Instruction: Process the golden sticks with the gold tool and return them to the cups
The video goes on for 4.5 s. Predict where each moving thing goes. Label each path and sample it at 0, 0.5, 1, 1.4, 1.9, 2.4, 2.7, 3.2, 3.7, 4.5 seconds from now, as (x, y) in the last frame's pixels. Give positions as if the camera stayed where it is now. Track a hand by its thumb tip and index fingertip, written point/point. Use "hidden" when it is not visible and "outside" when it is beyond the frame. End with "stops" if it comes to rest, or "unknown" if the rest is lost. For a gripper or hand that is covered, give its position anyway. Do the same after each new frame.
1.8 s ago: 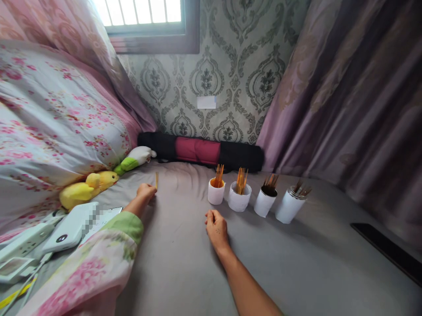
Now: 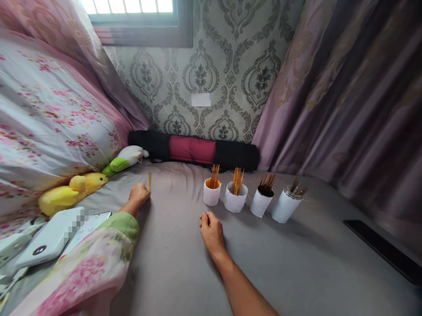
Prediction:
gold long-handled tool with bent tip: (149, 183) (149, 183) (149, 183) (149, 182) (150, 182) (152, 181) (154, 183) (157, 186) (163, 191) (182, 204)

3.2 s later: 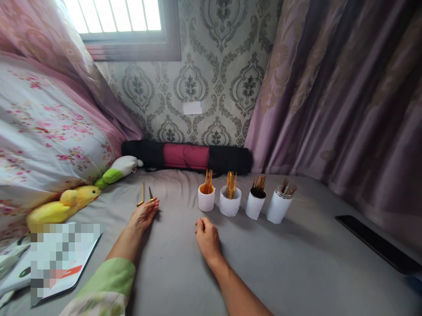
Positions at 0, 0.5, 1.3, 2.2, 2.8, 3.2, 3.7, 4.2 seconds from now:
gold long-handled tool with bent tip: (151, 195) (157, 199) (176, 211) (185, 215) (195, 216) stops
left hand: (156, 204)/(157, 199) (163, 212)/(163, 205) (181, 229)/(182, 219) (188, 239)/(193, 228) (195, 242)/(203, 235) (198, 245)/(206, 239) (199, 246)/(205, 243) (198, 246)/(201, 240)
right hand: (201, 220)/(196, 226) (200, 220)/(196, 226) (200, 219)/(195, 224) (195, 214)/(191, 214) (198, 207)/(194, 213) (197, 208)/(193, 214) (193, 213)/(192, 216) (192, 216)/(190, 215)

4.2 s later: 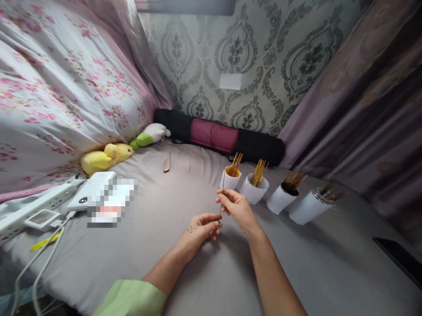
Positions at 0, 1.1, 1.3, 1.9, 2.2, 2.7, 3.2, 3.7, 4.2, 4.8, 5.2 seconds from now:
gold long-handled tool with bent tip: (222, 197) (223, 197) (225, 196) (228, 201) (231, 202) (232, 202) (234, 202) (238, 189) (255, 159) (245, 161) (244, 164)
left hand: (221, 223)/(223, 218) (217, 226)/(219, 213) (218, 226)/(219, 213) (219, 228)/(220, 217) (220, 231)/(221, 219) (219, 229)/(220, 218) (218, 225)/(219, 218) (212, 214)/(214, 212) (207, 209)/(210, 208) stops
right hand: (221, 194)/(217, 193) (223, 194)/(219, 193) (224, 194)/(220, 192) (232, 188)/(232, 182) (237, 186)/(241, 176) (241, 185)/(248, 174) (253, 181)/(254, 177) (259, 166)/(262, 164) (277, 140)/(280, 138) (258, 143)/(259, 140) (252, 150)/(251, 147)

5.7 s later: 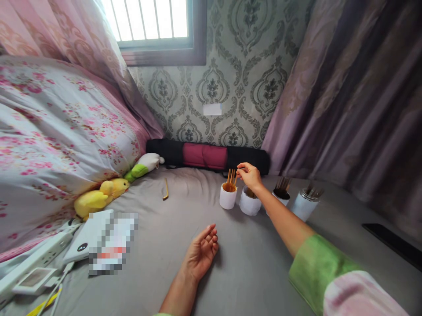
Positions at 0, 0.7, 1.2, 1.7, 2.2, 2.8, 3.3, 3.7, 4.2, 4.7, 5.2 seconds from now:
right hand: (238, 170)/(237, 167) (237, 172)/(236, 170) (238, 172)/(235, 169) (240, 173)/(235, 168) (241, 173)/(236, 168) (246, 173)/(242, 169) (249, 175)/(245, 173) (247, 181)/(243, 179) (236, 199)/(232, 198) (229, 211)/(225, 211) (226, 217)/(221, 215)

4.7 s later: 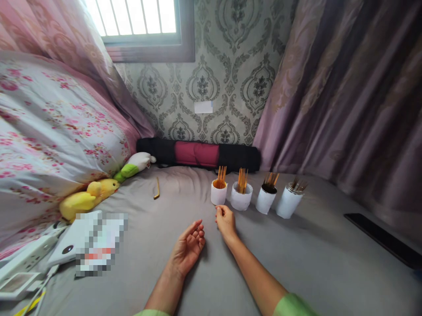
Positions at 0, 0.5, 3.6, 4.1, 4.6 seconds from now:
left hand: (198, 225)/(200, 222) (200, 226)/(201, 222) (158, 197)/(157, 195) unknown

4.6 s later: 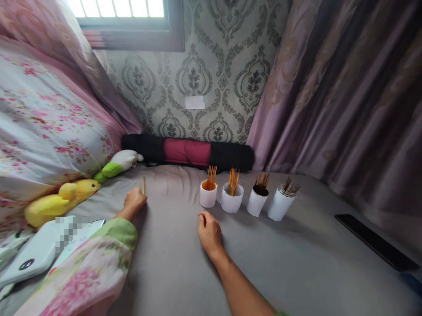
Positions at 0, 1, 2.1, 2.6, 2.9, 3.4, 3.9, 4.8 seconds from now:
gold long-handled tool with bent tip: (144, 186) (144, 186) (144, 186) (144, 185) (146, 186) (149, 186) (153, 190) (172, 202)

